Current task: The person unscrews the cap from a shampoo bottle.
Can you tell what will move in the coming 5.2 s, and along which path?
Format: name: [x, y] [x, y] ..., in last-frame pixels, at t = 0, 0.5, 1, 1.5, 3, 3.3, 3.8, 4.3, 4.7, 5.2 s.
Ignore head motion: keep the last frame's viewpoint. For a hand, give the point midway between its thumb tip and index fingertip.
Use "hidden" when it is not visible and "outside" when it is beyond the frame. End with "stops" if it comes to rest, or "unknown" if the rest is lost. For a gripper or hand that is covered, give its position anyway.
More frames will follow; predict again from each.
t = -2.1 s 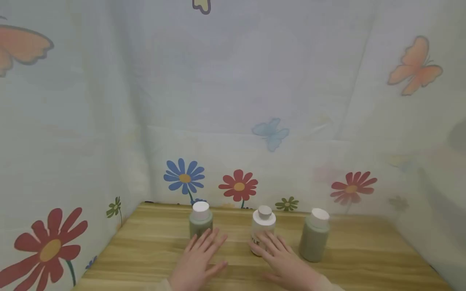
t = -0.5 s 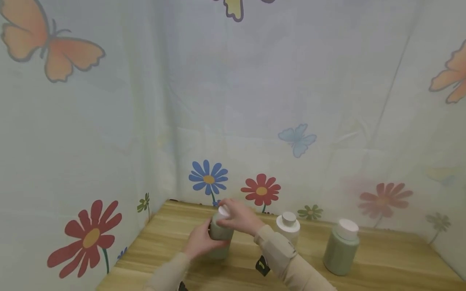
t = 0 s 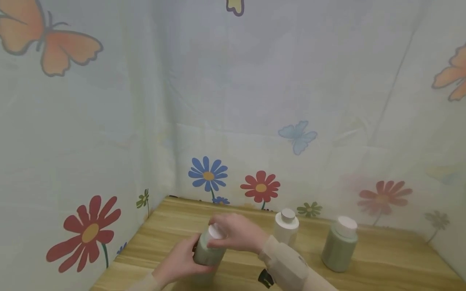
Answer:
green shampoo bottle: [208, 255] [207, 261] [205, 264] [206, 263] [202, 266] [202, 267] [201, 267] [199, 267] stops
wide white bottle cap: [215, 233] [217, 240] [215, 247] [217, 241] [216, 247] [216, 249] [214, 248] [214, 247] [212, 252] [211, 247]
left hand: [210, 249] [210, 256] [208, 256] [207, 258] [206, 262] [207, 261] [204, 262] [203, 262] stops
right hand: [204, 234] [207, 240] [206, 248] [207, 241] [208, 247] [209, 249] [204, 247] [206, 245] [207, 251] [204, 242]

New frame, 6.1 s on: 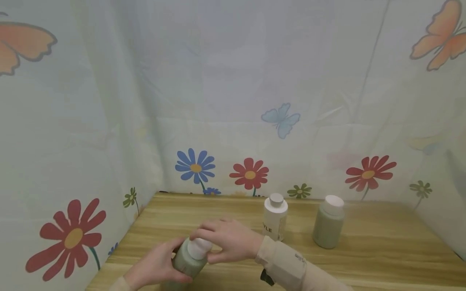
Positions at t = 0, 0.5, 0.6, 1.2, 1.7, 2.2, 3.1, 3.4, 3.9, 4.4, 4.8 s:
green shampoo bottle: [188, 262] [191, 262] [191, 262] [191, 262] [195, 261] [196, 260] [197, 261] [195, 261] [192, 260] [183, 263] [166, 272]
wide white bottle cap: [199, 247] [205, 241] [205, 241] [203, 246] [207, 243] [209, 245] [209, 248] [209, 248] [205, 247] [205, 244] [193, 257]
left hand: [191, 258] [193, 261] [192, 260] [193, 259] [197, 259] [198, 258] [198, 259] [197, 257] [194, 258] [186, 258] [170, 265]
right hand: [195, 245] [193, 240] [195, 241] [197, 245] [198, 241] [200, 245] [200, 246] [201, 249] [203, 242] [198, 241] [187, 256]

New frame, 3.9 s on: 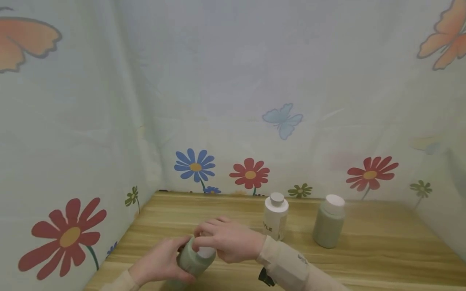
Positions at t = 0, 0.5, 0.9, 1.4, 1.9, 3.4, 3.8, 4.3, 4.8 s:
green shampoo bottle: [192, 262] [183, 265] [166, 273] [162, 269] [158, 270] stops
wide white bottle cap: [205, 250] [204, 246] [193, 259] [199, 278] [195, 284] hidden [189, 280] stops
white shampoo bottle: [275, 217] [275, 217] [275, 217] [275, 217] [275, 217] [274, 224] [273, 221] [274, 226] [265, 250]
small silver bottle cap: [277, 198] [277, 198] [277, 198] [277, 198] [277, 198] [277, 200] [275, 201] [279, 203] [279, 231]
left hand: [194, 259] [186, 259] [170, 265] [165, 257] [158, 260] [263, 215] [272, 214] [274, 218] [267, 248]
right hand: [203, 244] [198, 243] [188, 258] [193, 275] [189, 282] [267, 201] [266, 201] [267, 203] [265, 230]

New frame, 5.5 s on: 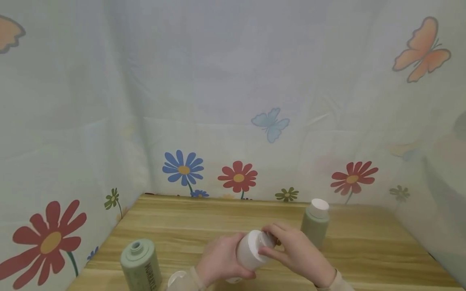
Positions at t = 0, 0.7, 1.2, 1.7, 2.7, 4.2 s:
small silver bottle cap: [265, 241] [262, 242] [264, 246] [262, 244] [263, 246] [265, 251]

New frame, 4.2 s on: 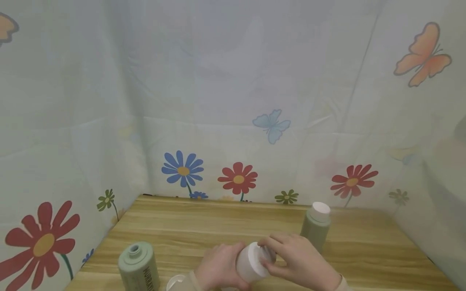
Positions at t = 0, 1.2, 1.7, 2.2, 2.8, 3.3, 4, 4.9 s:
white shampoo bottle: [248, 264] [246, 264] [247, 265] [247, 265] [247, 264] [246, 263] [245, 270] [237, 271]
small silver bottle cap: [267, 255] [264, 253] [266, 254] [266, 252] [273, 246] [282, 240] [275, 274] outside
left hand: [246, 267] [245, 267] [245, 268] [244, 268] [245, 267] [247, 263] [245, 270] [236, 270]
right hand: [255, 253] [252, 253] [256, 255] [259, 253] [263, 245] [271, 241] [265, 275] outside

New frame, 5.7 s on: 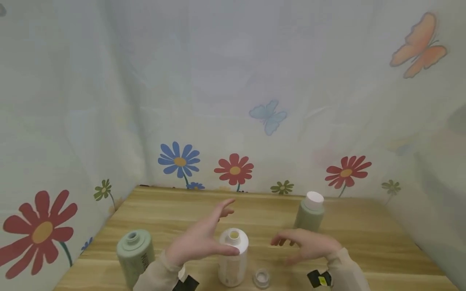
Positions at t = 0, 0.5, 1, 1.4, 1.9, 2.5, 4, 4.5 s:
green shampoo bottle with white cap: [309, 217] [309, 217] [310, 217] [310, 217] [311, 221] [319, 238] [310, 270] [308, 272]
left hand: [235, 222] [307, 231] [303, 214] [304, 215] [306, 218] [315, 235] [302, 271] [302, 272]
right hand: [272, 251] [316, 203] [307, 192] [303, 195] [304, 199] [309, 211] [311, 258] [310, 262]

